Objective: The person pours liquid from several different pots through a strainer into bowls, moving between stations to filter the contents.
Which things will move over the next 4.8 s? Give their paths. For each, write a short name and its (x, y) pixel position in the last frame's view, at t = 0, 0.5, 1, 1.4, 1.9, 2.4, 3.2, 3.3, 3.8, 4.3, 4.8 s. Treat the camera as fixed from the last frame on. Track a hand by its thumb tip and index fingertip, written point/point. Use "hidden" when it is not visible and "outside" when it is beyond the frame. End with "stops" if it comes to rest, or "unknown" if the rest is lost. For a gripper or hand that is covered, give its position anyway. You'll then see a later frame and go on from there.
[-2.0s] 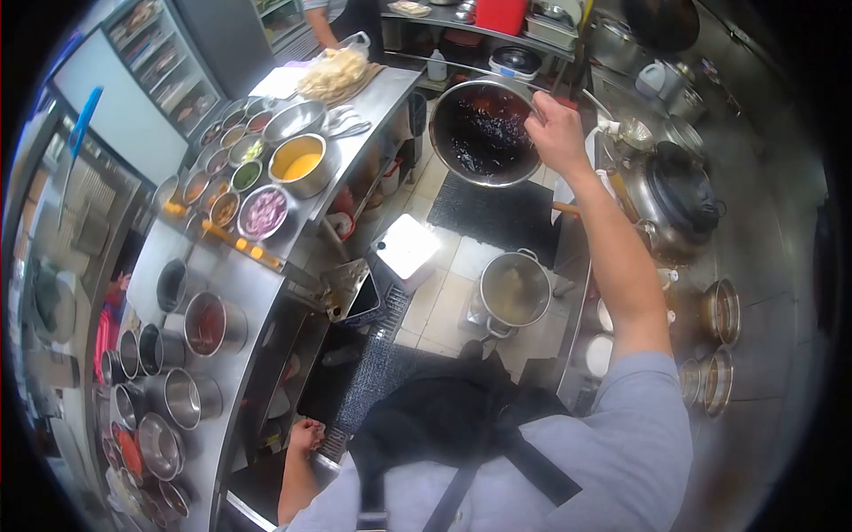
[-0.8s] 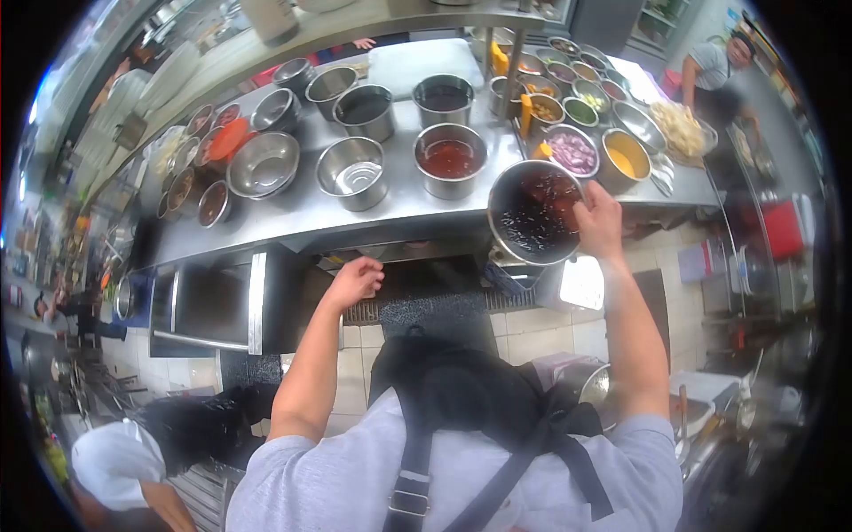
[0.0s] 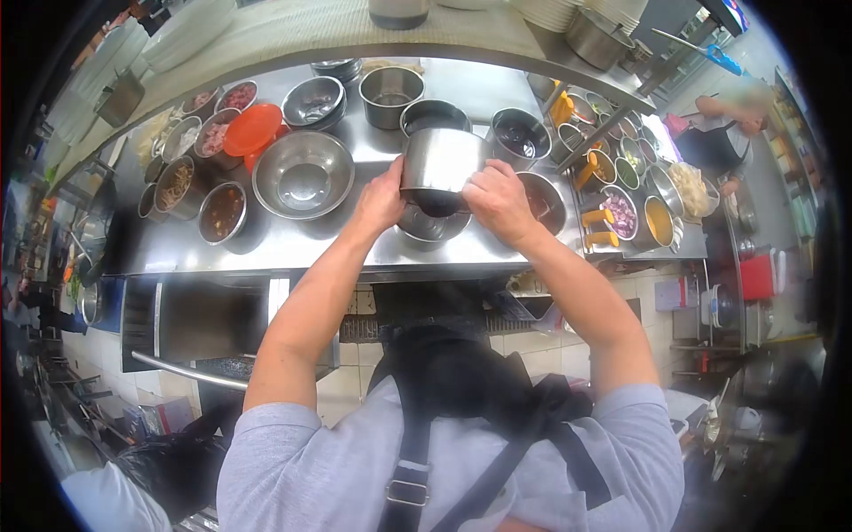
stainless steel sauce pot: (442, 162) (438, 180) (438, 180) (448, 181) stops
left hand: (402, 189)/(402, 156) (397, 196)/(393, 161) (394, 199)/(391, 160) (382, 227)/(362, 186) (517, 295)/(527, 286) (558, 387)/(568, 382) (563, 502)/(564, 503) (547, 518)/(549, 517) outside (531, 519)/(532, 516) (519, 427)/(526, 416)
right hand: (472, 189)/(474, 192) (464, 212)/(461, 212) (465, 220)/(470, 209) (567, 284)/(571, 274) (525, 480)/(527, 482) (488, 499)/(488, 497) outside outside outside outside outside

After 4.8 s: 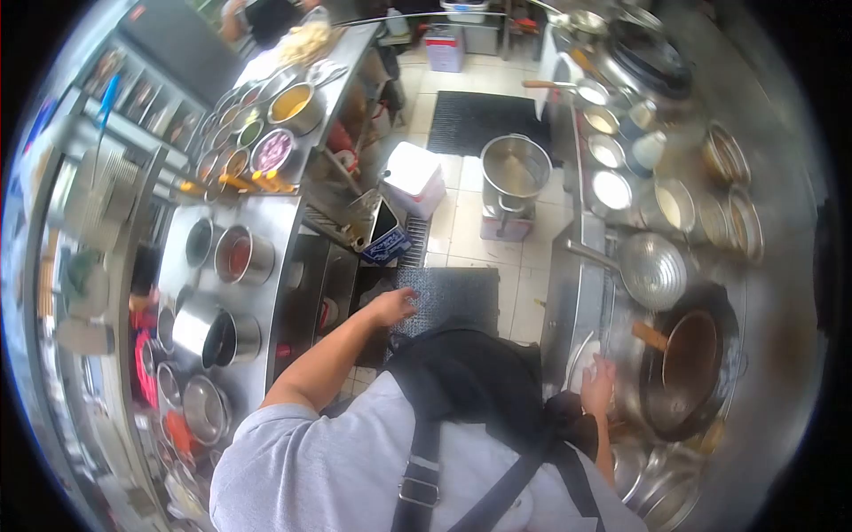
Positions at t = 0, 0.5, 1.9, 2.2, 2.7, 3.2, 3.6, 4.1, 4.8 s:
stainless steel sauce pot: (197, 329) (197, 329) (155, 336) (153, 340) (189, 336) (135, 336) (195, 336) (168, 332) (196, 335)
left hand: (415, 309)/(414, 294) (298, 377)/(291, 368) (168, 370)/(164, 371) (167, 376)/(145, 372) (200, 363)/(181, 362) (144, 369)/(122, 369) (205, 364)/(185, 364) (179, 363)/(158, 362) (207, 365)/(188, 364)
right hand: (586, 367)/(594, 350) (443, 275)/(431, 255) (168, 306)/(154, 303) (165, 311)/(144, 306) (201, 310)/(183, 304) (144, 309)/(126, 306) (202, 310)/(187, 304) (180, 303)/(161, 300) (204, 308)/(195, 303)

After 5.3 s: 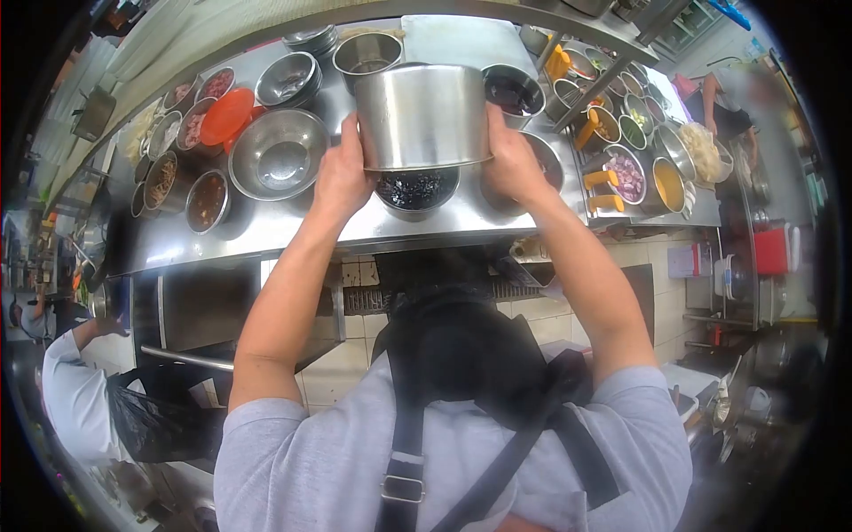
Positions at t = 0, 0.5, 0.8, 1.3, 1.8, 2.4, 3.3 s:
stainless steel sauce pot: (422, 117) (422, 101) (412, 141) (355, 135) (317, 168) outside outside
left hand: (370, 151)/(356, 108) (355, 133)/(342, 86) (376, 178)/(363, 141) (362, 180)/(365, 174) (359, 200)/(362, 187) outside outside
right hand: (484, 142)/(484, 102) (488, 134)/(493, 91) (465, 157)/(467, 133) (509, 150)/(516, 116) (550, 255)/(539, 229) (519, 307)/(502, 297) (501, 342)/(493, 327)

